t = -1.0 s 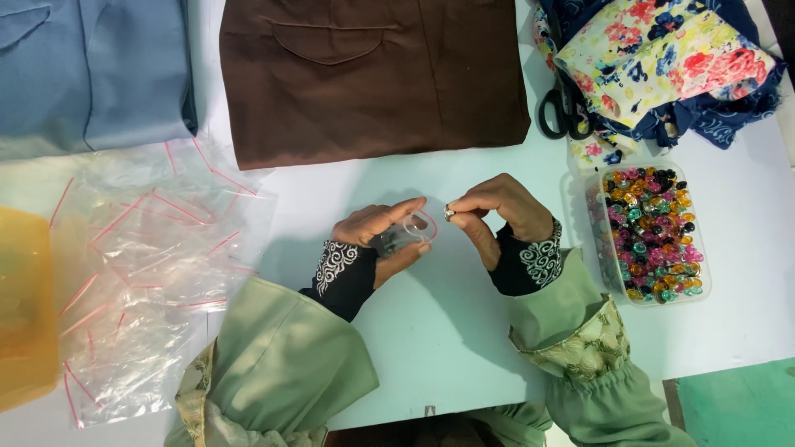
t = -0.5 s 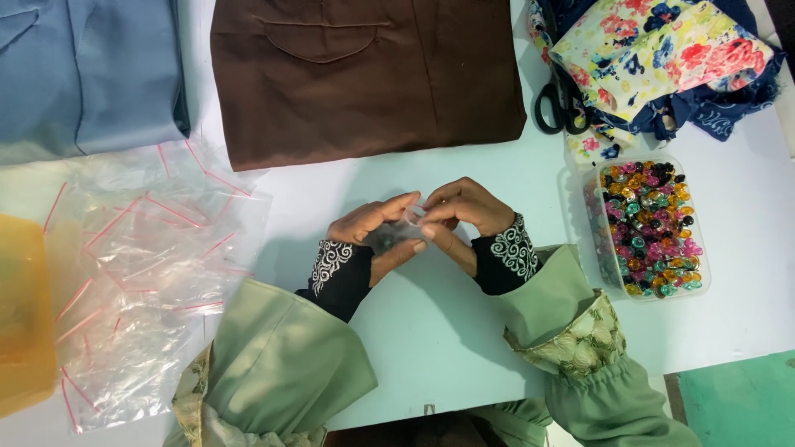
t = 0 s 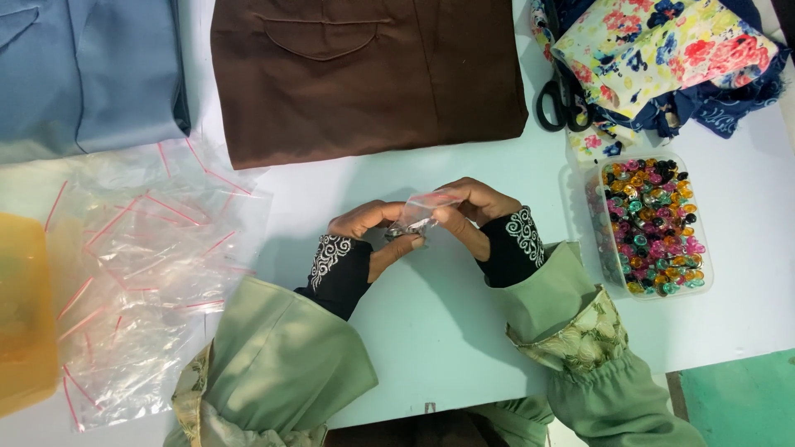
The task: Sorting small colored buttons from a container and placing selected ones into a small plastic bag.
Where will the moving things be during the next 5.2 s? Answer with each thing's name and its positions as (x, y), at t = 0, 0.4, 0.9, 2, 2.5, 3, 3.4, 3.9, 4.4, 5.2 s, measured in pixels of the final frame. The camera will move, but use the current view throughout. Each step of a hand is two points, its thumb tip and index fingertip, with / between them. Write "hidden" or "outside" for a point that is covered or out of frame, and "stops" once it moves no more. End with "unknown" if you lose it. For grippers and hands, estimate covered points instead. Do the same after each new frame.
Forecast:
small clear zip bag with silver buttons: (416, 217) (418, 199) (425, 187) (416, 230) (416, 232) (412, 230) (407, 225) (413, 191) (444, 169) (415, 203)
left hand: (408, 259)/(421, 219) (409, 237)/(398, 186) (413, 226)/(383, 172) (417, 235)/(410, 215) (410, 232)/(414, 223) (395, 212)/(407, 221) (406, 231)/(397, 211) (412, 236)/(398, 194) (415, 225)/(401, 186) (410, 228)/(396, 208)
right hand: (436, 208)/(436, 198) (422, 220)/(423, 201) (427, 218)/(430, 194) (424, 223)/(422, 219) (426, 225)/(419, 229) (417, 227)/(414, 222) (409, 233)/(409, 231) (419, 233)/(421, 212) (433, 213)/(444, 203) (421, 218)/(432, 211)

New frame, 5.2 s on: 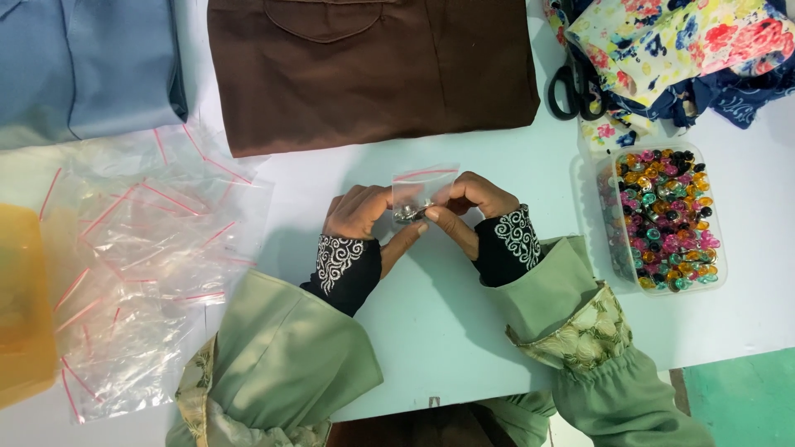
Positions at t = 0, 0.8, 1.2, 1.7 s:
left hand: (415, 222)/(401, 201) (430, 221)/(414, 187) (403, 203)/(412, 180) (415, 211)/(410, 200)

